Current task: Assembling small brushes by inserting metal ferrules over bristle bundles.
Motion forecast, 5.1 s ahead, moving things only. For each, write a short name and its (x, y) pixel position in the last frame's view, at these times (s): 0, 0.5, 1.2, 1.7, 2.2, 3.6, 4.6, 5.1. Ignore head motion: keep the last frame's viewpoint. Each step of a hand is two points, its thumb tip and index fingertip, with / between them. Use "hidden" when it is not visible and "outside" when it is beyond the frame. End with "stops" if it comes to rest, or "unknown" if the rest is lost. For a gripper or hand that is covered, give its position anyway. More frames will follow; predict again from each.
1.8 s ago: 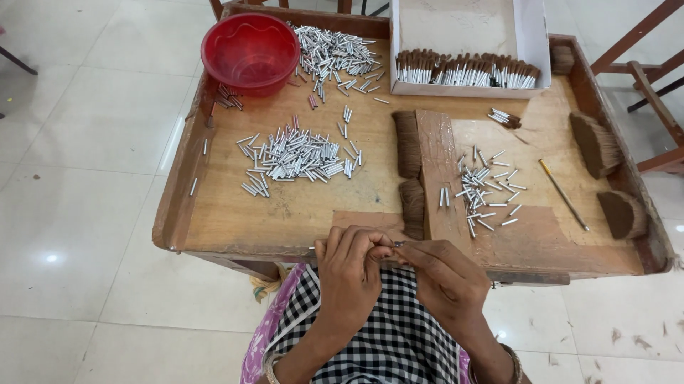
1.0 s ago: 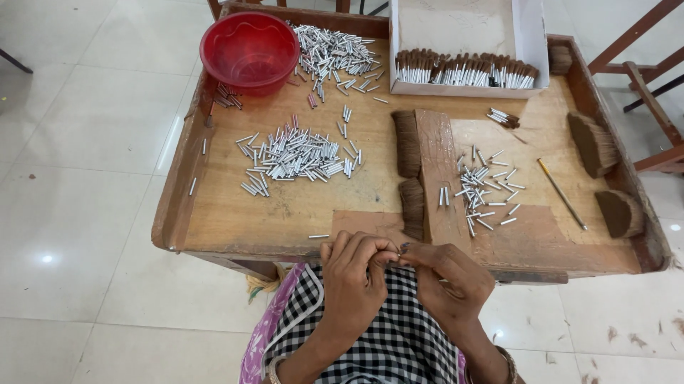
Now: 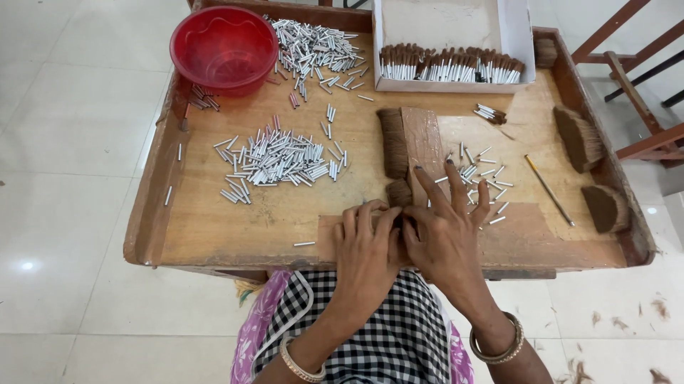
small silver metal ferrule: (305, 244) (305, 244) (305, 244) (342, 248) (392, 269) (399, 267) hidden hidden
left hand: (396, 235)/(392, 207) (411, 231)/(410, 225) (400, 262)/(396, 260) (337, 247)/(332, 245) (385, 262)/(380, 268) (387, 260)/(385, 268) (401, 233)/(396, 211) (417, 238)/(414, 234)
right hand: (408, 227)/(407, 215) (423, 239)/(428, 232) (421, 263)/(409, 252) (406, 262)/(392, 260) (415, 264)/(408, 263) (421, 264)/(412, 258) (407, 227)/(409, 218) (434, 246)/(435, 235)

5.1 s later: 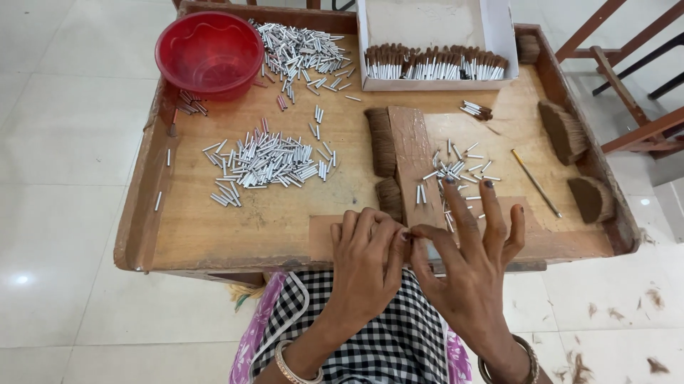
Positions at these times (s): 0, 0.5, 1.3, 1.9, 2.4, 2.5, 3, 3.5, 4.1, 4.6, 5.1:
small silver metal ferrule: hidden hidden hidden (390, 260) (392, 260) (390, 257) (389, 254) (390, 261) (393, 266) (396, 271) (394, 277)
left hand: (402, 235)/(400, 231) (391, 254)/(388, 248) (279, 206)/(288, 192) (378, 255)/(378, 254) (367, 259)/(380, 252) (370, 259)/(382, 251) (371, 257)/(378, 248) (374, 260)/(380, 257) (379, 267)/(387, 261) (377, 267)/(387, 271) (375, 277)/(384, 279)
right hand: (420, 242)/(421, 231) (420, 247)/(405, 238) (406, 248)/(390, 241) (418, 257)/(409, 251) (420, 267)/(409, 255) (418, 263)/(404, 251) (403, 253)/(400, 250) (416, 256)/(404, 254) (409, 266)/(405, 265) (415, 270)/(407, 266) (412, 274)/(404, 277)

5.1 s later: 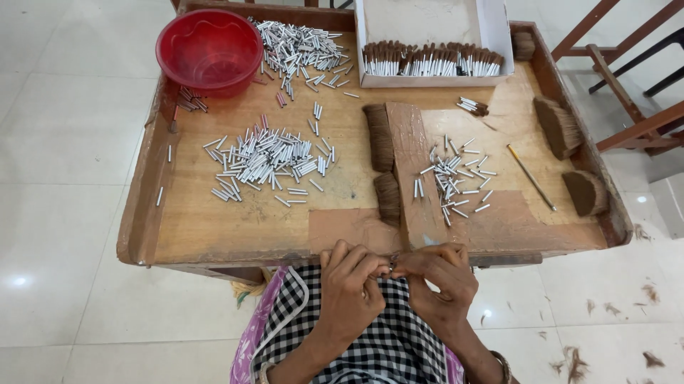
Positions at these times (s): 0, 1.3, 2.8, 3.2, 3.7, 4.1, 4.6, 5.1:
small tuft of brown bristles: hidden (400, 231) (328, 240) (328, 240) (328, 240) (328, 240) (323, 242) (334, 245)
left hand: (371, 267)/(380, 269) (399, 234)/(393, 229) (300, 220)/(299, 202) (380, 248)/(369, 206) (381, 216)/(378, 200) (325, 232)/(318, 196) (340, 291)/(316, 249) (329, 250)/(326, 233)
right hand: (407, 265)/(399, 266) (411, 236)/(415, 225) (369, 245)/(365, 219) (390, 224)/(391, 211) (390, 215)/(390, 207) (382, 244)/(381, 235) (361, 253)/(340, 230) (363, 242)/(352, 238)

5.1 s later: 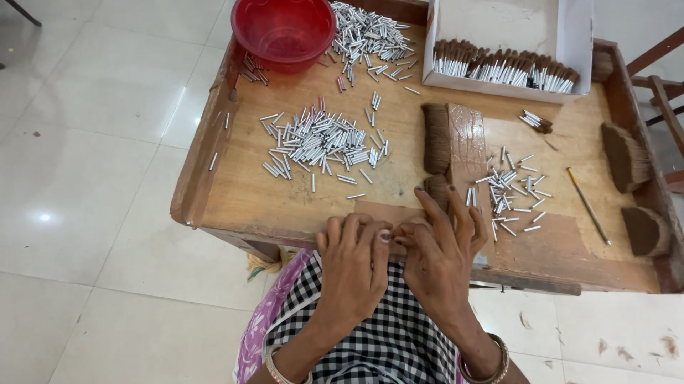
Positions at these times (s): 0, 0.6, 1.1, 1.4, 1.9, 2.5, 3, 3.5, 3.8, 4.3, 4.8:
small silver metal ferrule: (356, 196) (356, 196) (356, 196) (411, 241) (416, 252) (402, 243) (399, 241) (396, 240) (406, 257) hidden hidden
small tuft of brown bristles: (393, 235) (423, 258) (420, 251) (425, 243) (435, 255) hidden hidden hidden hidden hidden hidden
short bundle of brown bristles: (436, 195) (436, 195) (436, 195) (436, 195) (436, 195) (436, 195) (436, 195) (436, 195) (436, 195) (436, 195) (438, 222)
left hand: (383, 238)/(381, 221) (402, 253)/(410, 257) (381, 217)/(376, 208) (400, 239)/(402, 237) (401, 247)/(407, 249) (390, 239)/(392, 238) (384, 240)/(383, 238) (382, 242)/(386, 240) (398, 254)/(400, 255) (425, 203)/(421, 169) (420, 187)/(430, 159)
right hand: (415, 237)/(406, 230) (444, 254)/(433, 251) (437, 249)/(425, 243) (429, 249)/(429, 243) (448, 253)/(440, 248) (428, 254)/(421, 239) (418, 246)/(412, 225) (416, 259)/(420, 244) (431, 258)/(424, 254) (494, 208)/(499, 189) (451, 230)/(454, 209)

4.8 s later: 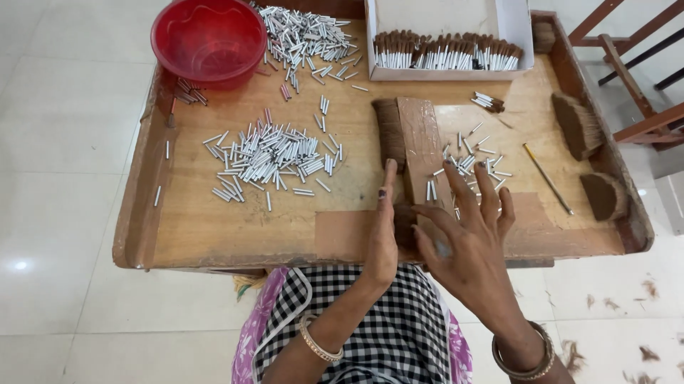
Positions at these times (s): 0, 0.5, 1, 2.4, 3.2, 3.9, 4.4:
left hand: (378, 195)/(388, 163) (392, 214)/(401, 180) (404, 236)/(402, 219) (305, 204)/(302, 201) (380, 258)/(382, 261) (374, 264)/(378, 261) (384, 265)/(383, 262)
right hand: (417, 234)/(416, 211) (413, 233)/(409, 219) (416, 236)/(416, 227) (407, 253)/(394, 252) (430, 258)/(415, 255) (414, 265)/(398, 252) (408, 289)/(407, 285)

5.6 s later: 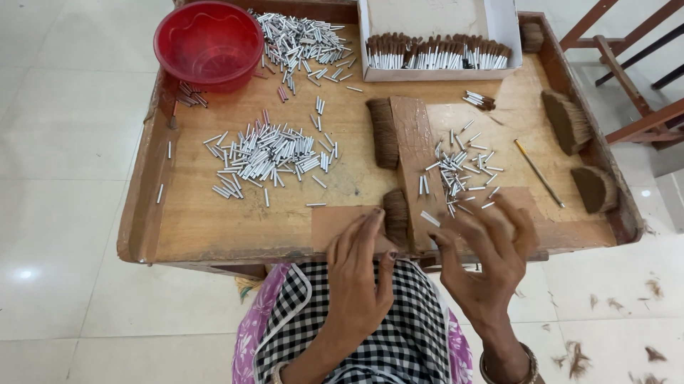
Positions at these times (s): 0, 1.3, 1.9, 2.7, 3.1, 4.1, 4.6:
small silver metal ferrule: (316, 205) (316, 205) (316, 205) (388, 250) (386, 247) (376, 247) (407, 263)
left hand: (392, 251)/(386, 225) (409, 246)/(407, 241) (379, 247)/(375, 243) (376, 246)/(376, 248) (371, 242)/(369, 244) (362, 248)/(366, 247) (396, 260)/(398, 256)
right hand: (439, 231)/(436, 229) (418, 251)/(418, 236) (412, 247)/(402, 242) (418, 245)/(406, 243) (407, 253)/(397, 232) (393, 257)/(400, 241) (426, 261)/(420, 261)

